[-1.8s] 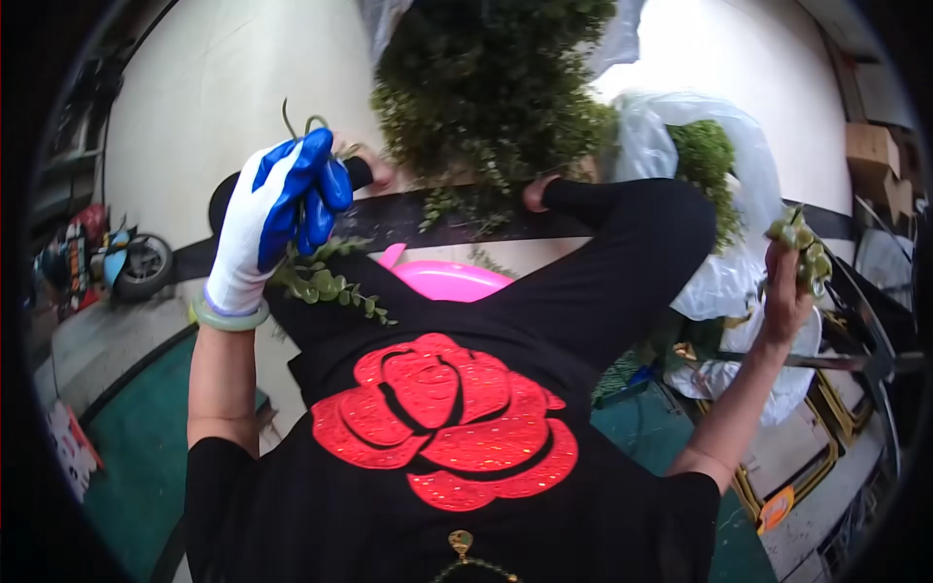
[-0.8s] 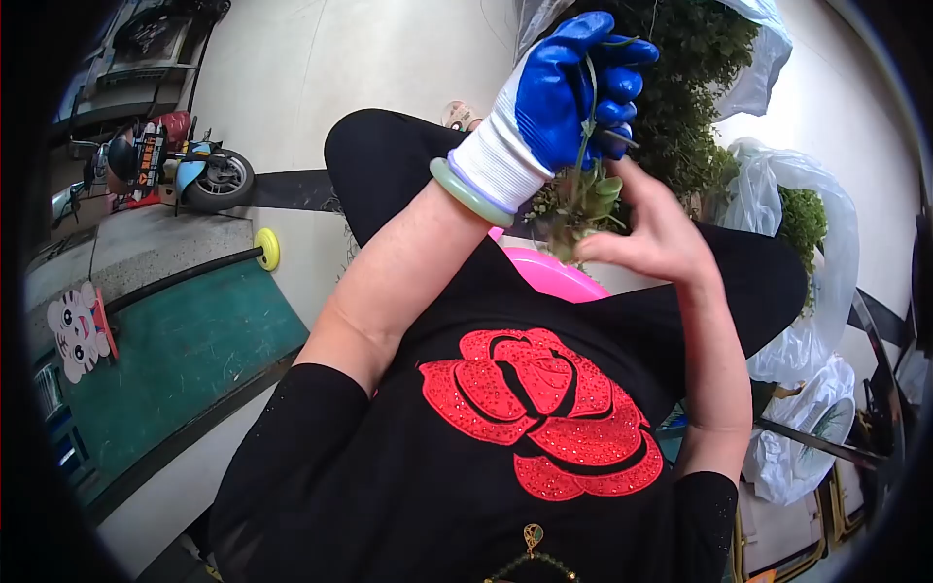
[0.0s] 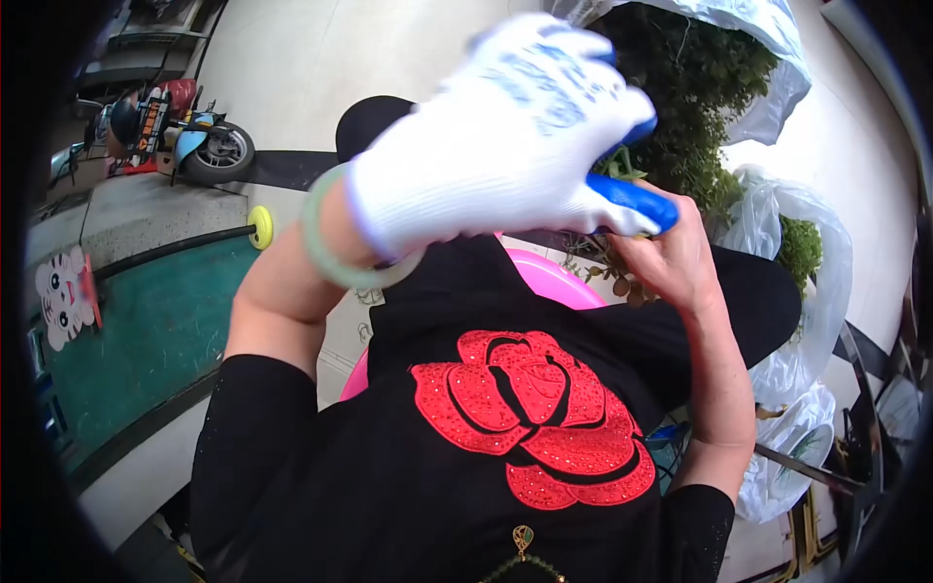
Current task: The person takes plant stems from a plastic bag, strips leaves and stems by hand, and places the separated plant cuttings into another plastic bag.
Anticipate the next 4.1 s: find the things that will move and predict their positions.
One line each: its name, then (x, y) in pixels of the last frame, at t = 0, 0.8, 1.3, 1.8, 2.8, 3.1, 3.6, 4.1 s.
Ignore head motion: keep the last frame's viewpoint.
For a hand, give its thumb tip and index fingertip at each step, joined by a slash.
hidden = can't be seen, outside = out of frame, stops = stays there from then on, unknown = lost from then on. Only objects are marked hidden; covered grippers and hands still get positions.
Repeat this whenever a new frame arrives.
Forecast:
leafy green plant stem: (615, 182) (604, 240) (593, 262) (595, 314) (642, 290) (546, 299) (595, 184) (601, 221)
left hand: (627, 190)/(627, 107) (566, 239)/(579, 200) (585, 245)/(572, 222) (582, 295)/(590, 286) (610, 305)/(601, 285) (632, 189)/(641, 229) (608, 121)/(657, 144) (609, 225)/(596, 233)
right hand: (615, 219)/(616, 217) (686, 273)/(685, 229) (630, 256)/(626, 232) (673, 286)/(684, 278) (667, 288)/(683, 284) (783, 252)/(776, 263) (683, 200)/(688, 184) (660, 235)/(666, 212)

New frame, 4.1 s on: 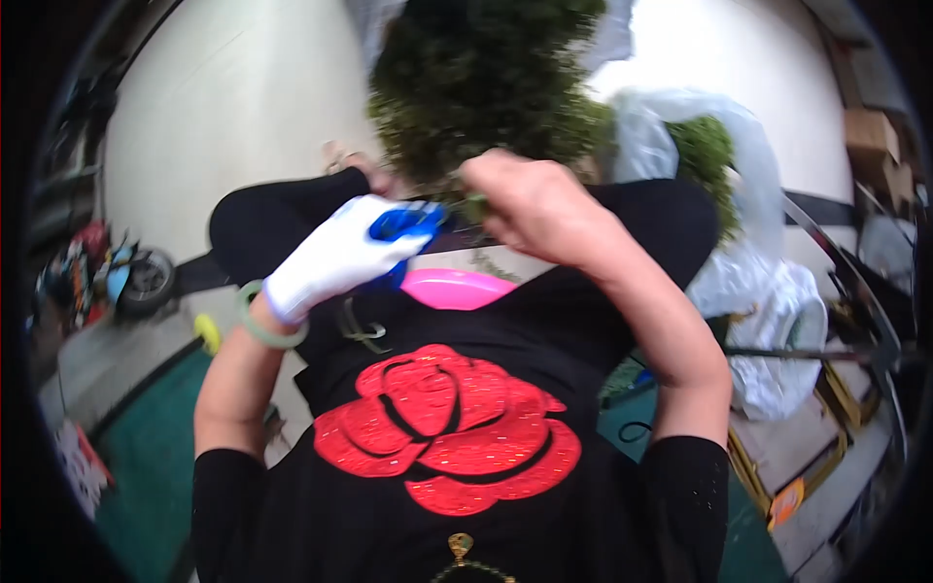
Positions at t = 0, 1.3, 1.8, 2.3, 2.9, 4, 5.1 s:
leafy green plant stem: hidden hidden (470, 65) (551, 117) (462, 134) (473, 219) (444, 266)
left hand: (431, 235)/(430, 244) (241, 333)/(253, 340) (289, 109)/(325, 96) (398, 197)/(378, 100) (394, 146)/(420, 99) (450, 207)/(461, 195) (433, 278)/(454, 221)
right hand: (494, 216)/(486, 192) (468, 218)/(467, 215) (556, 53)/(525, 69) (833, 171)/(809, 133) (594, 214)/(584, 150) (517, 225)/(506, 207) (522, 233)/(497, 210)

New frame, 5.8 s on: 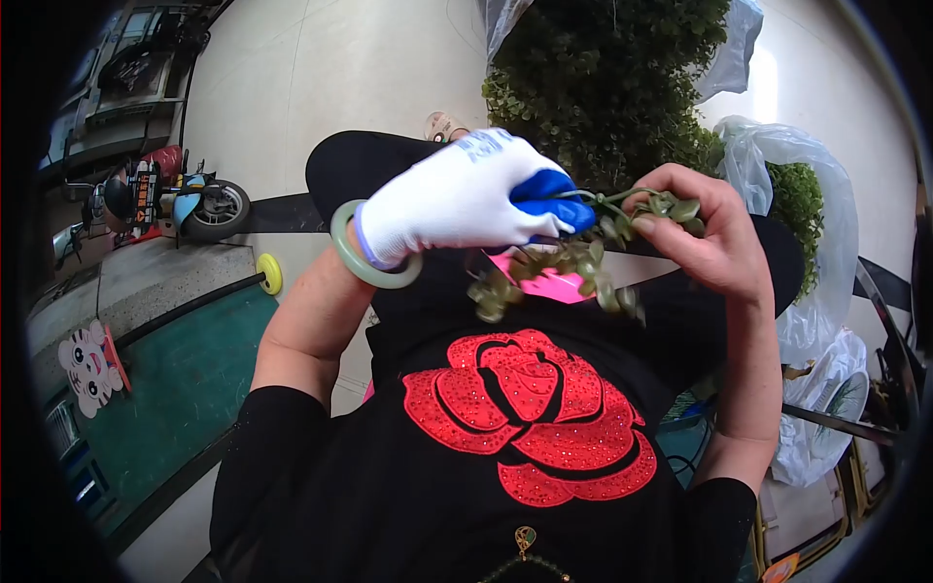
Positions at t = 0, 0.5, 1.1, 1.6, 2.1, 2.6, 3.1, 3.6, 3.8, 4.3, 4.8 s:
leafy green plant stem: (590, 240) (595, 244) (586, 266) (461, 236) (556, 189) (583, 142) (568, 223) (571, 173) (571, 175) (560, 203) (583, 254)
left hand: (551, 228)/(552, 207) (576, 186)/(581, 164) (601, 260)/(574, 248) (516, 120)/(527, 143) (529, 63)/(552, 76) (562, 43)/(597, 47) (562, 195)/(561, 207) (553, 175)/(573, 162) (542, 147)/(572, 133) (435, 179)/(442, 163) (560, 261)/(524, 253)
right hand: (636, 229)/(638, 205) (623, 227)/(629, 230) (646, 261)/(650, 251) (746, 163)/(726, 159) (556, 203)/(555, 196) (592, 177)/(600, 112) (584, 212)/(590, 210) (698, 112)/(675, 103) (762, 159)/(722, 116) (602, 240)/(599, 236) (656, 234)/(658, 221)

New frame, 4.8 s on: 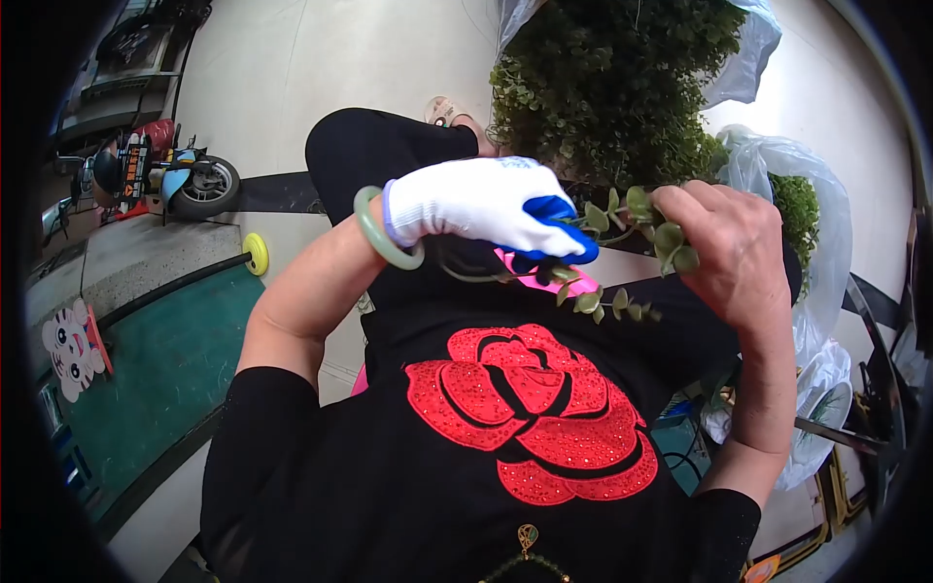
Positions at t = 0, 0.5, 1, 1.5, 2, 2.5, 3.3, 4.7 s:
leafy green plant stem: (605, 248) (500, 224) (584, 255) (550, 263) (539, 277) (625, 195) (626, 157) (491, 153)
left hand: (582, 254)/(541, 243) (477, 259)/(473, 222) (577, 272)/(533, 252) (515, 260)/(509, 229) (530, 272)/(539, 235) (612, 160)/(587, 179) (447, 21)/(473, 22) outside
right hand: (677, 234)/(681, 221) (796, 228)/(796, 221) (601, 250)/(593, 219) (690, 285)/(702, 247) (696, 260)/(711, 243) (616, 217)/(635, 187) (671, 181)/(674, 167) (827, 273)/(841, 270)

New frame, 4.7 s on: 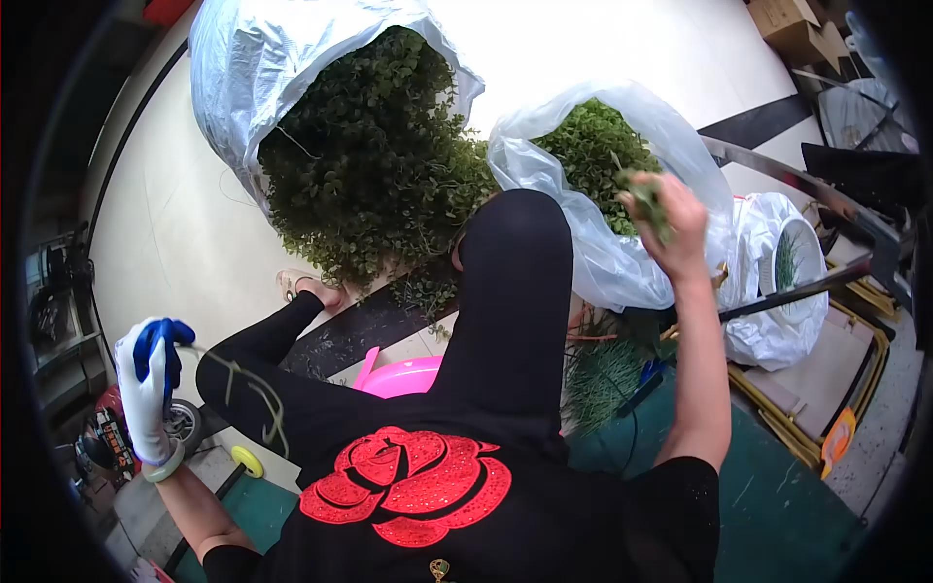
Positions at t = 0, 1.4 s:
left hand: (157, 334)/(160, 322) (247, 296)/(292, 295)
right hand: (625, 198)/(638, 181) (280, 228)/(305, 233)

